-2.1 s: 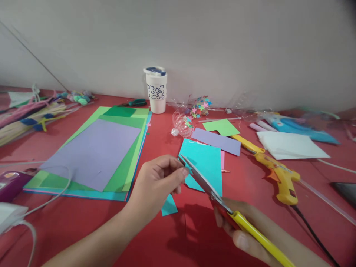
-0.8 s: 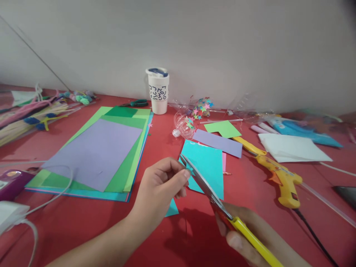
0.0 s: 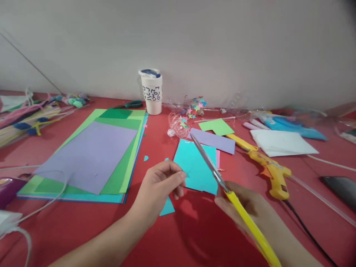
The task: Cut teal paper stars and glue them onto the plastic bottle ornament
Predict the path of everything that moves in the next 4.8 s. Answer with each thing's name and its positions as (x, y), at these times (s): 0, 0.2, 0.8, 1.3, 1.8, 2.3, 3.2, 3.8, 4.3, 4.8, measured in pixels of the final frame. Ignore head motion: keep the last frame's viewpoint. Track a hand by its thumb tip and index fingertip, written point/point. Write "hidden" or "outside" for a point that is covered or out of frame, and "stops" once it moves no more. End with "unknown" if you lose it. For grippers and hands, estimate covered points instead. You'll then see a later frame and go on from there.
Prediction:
scissors with yellow and red handles: (224, 187) (230, 171) (253, 165) (281, 137) (281, 137) (281, 137) (281, 137) (249, 170) (236, 172) (236, 172)
small teal paper star: (185, 174) (182, 173) (192, 182) (213, 177) (219, 167) (213, 167) (178, 165) (166, 171) (171, 135) hidden
teal paper sheet with cut edge: (196, 165) (196, 165) (196, 165) (196, 165) (196, 165) (196, 165) (198, 157) (188, 171) (204, 177) (204, 177)
yellow hot glue gun: (273, 170) (273, 170) (273, 170) (273, 170) (273, 170) (273, 170) (273, 170) (273, 170) (270, 165) (280, 155)
left hand: (186, 172)/(181, 180) (182, 174)/(177, 181) (192, 180)/(184, 188) (213, 177)/(203, 183) (221, 162)/(214, 177) (212, 164)/(209, 173) (179, 164)/(174, 170) (170, 169)/(161, 176) (172, 134)/(167, 137) (178, 119)/(177, 121)
right hand: (212, 193)/(227, 207) (224, 181)/(229, 182) (245, 177)/(248, 183) (226, 179)/(225, 181) (226, 163)/(227, 172) (223, 169)/(219, 169) (205, 182)/(201, 184) (239, 167)/(236, 173) (266, 173)/(281, 183) (278, 164)/(277, 169)

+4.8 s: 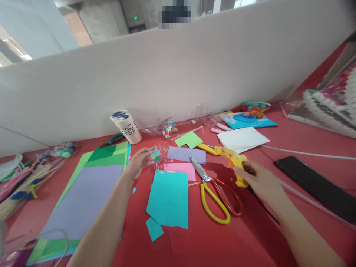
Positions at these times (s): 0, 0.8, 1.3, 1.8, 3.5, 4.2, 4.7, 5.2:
small teal paper star: hidden hidden hidden hidden hidden hidden (156, 199) (180, 210)
yellow hot glue gun: (234, 159) (211, 165) (210, 159) hidden (231, 166) stops
clear plastic bottle ornament with stars: (156, 156) (169, 190) (159, 186) (157, 191) (158, 196) (167, 195) (175, 177) (179, 179)
left hand: (151, 150)/(152, 151) (158, 182)/(156, 185) (152, 179)/(149, 180) (147, 180)/(145, 180) (148, 182)/(147, 183) (154, 186)/(158, 188) (156, 200)/(157, 202) (176, 211)/(182, 216)
right hand: (233, 167)/(236, 169) (214, 175)/(216, 174) (208, 171)/(211, 172) unknown

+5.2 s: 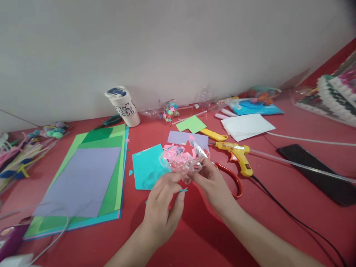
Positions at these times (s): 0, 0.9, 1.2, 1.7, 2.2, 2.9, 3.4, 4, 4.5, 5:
small teal paper star: (183, 191) (198, 219) (201, 221) (161, 173) (158, 173) (150, 169) (179, 182) (182, 183) (208, 216) (210, 213)
yellow hot glue gun: (236, 151) (236, 151) (236, 151) (236, 151) (236, 151) (236, 151) (236, 151) (237, 150) (248, 141) (215, 171)
clear plastic bottle ornament with stars: (184, 159) (186, 167) (188, 173) (189, 177) (181, 175) (176, 180) (183, 183) stops
left hand: (178, 192)/(186, 196) (186, 216)/(196, 221) (189, 218)/(197, 223) (159, 173)/(163, 176) (157, 171)/(159, 177) (148, 166)/(150, 169) (176, 183)/(177, 192) (176, 182)/(177, 190) (195, 212)/(201, 225) (196, 214)/(208, 208)
right hand: (185, 171)/(192, 167) (189, 177)/(196, 167) (186, 176)/(193, 160) (188, 177)/(190, 158) (181, 181)/(185, 154) (190, 197)/(187, 161) (185, 182)/(184, 187) (237, 160)/(250, 164) (240, 158)/(242, 162) (206, 204)/(207, 193)

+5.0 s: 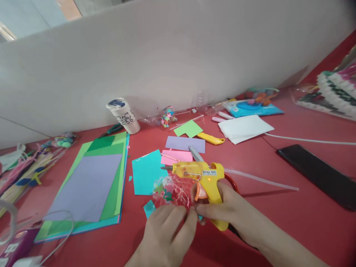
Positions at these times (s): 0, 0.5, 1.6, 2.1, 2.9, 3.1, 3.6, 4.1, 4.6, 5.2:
small teal paper star: (200, 218) (194, 199) (165, 183) (164, 183) (165, 181) (164, 181) (169, 187) (183, 196) (184, 210) (189, 181)
yellow hot glue gun: (205, 176) (218, 179) (222, 195) (223, 194) (223, 194) (221, 197) (231, 160) (235, 157) stops
left hand: (186, 219)/(198, 213) (191, 203)/(194, 210) (160, 187)/(161, 199) (159, 188)/(162, 198) (159, 187)/(162, 197) (157, 190)/(163, 197) (163, 190)/(165, 201) (178, 201)/(178, 212) (179, 208)/(178, 214) (166, 202)/(156, 181)
right hand: (194, 209)/(197, 197) (195, 194)/(195, 199) (207, 200)/(201, 193) (206, 200)/(204, 190) (208, 201)/(206, 192) (203, 205)/(205, 200) (227, 169)/(241, 179) (238, 160)/(245, 166) (191, 207)/(186, 213) (190, 179)/(195, 184)

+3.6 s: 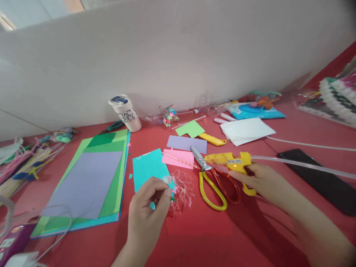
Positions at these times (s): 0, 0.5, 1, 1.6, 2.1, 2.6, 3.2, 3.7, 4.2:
small teal paper star: (172, 186) (186, 196) (188, 209) (192, 181) (194, 193) (191, 191) (183, 184) (185, 186) (191, 173)
clear plastic bottle ornament with stars: (177, 190) (177, 190) (177, 190) (173, 192) (171, 182) (169, 183) (164, 185) (165, 178) (168, 177)
left hand: (166, 189)/(168, 200) (181, 200)/(181, 211) (182, 208)/(181, 214) (167, 201)/(157, 180) (165, 167)/(167, 167) (170, 166)/(174, 164) (167, 198)/(160, 179) (153, 178)/(152, 174) (156, 180)/(154, 170)
right hand: (230, 170)/(242, 181) (240, 161)/(247, 167) (195, 207)/(190, 212) (193, 179)/(198, 184) (193, 192)/(199, 198) (192, 187)/(196, 191) (184, 182)/(188, 185) (184, 184)/(188, 187) (192, 172)/(196, 177)

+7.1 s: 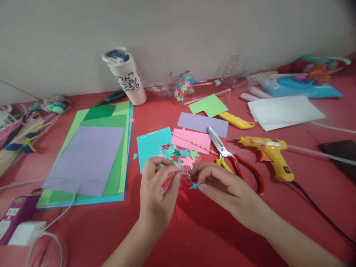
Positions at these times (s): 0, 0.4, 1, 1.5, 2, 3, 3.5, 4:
small teal paper star: (195, 186) (196, 186) (186, 184) (187, 187) (188, 184) (189, 189) (190, 188) (189, 184)
clear plastic bottle ornament with stars: (180, 162) (180, 163) (180, 168) (182, 169) (183, 167) (184, 170) (184, 170) (183, 167)
left hand: (176, 173)/(182, 173) (175, 175)/(182, 179) (174, 179)/(184, 181) (176, 182)/(185, 184) (175, 180)/(186, 182) (176, 184)/(184, 184) (176, 184)/(184, 184) (174, 186)/(183, 180)
right hand: (199, 184)/(203, 190) (203, 183)/(204, 190) (192, 183)/(192, 188) (197, 183)/(194, 191) (194, 182)/(191, 186) (196, 187)/(192, 192) (196, 185)/(193, 192) (195, 184)/(193, 191)

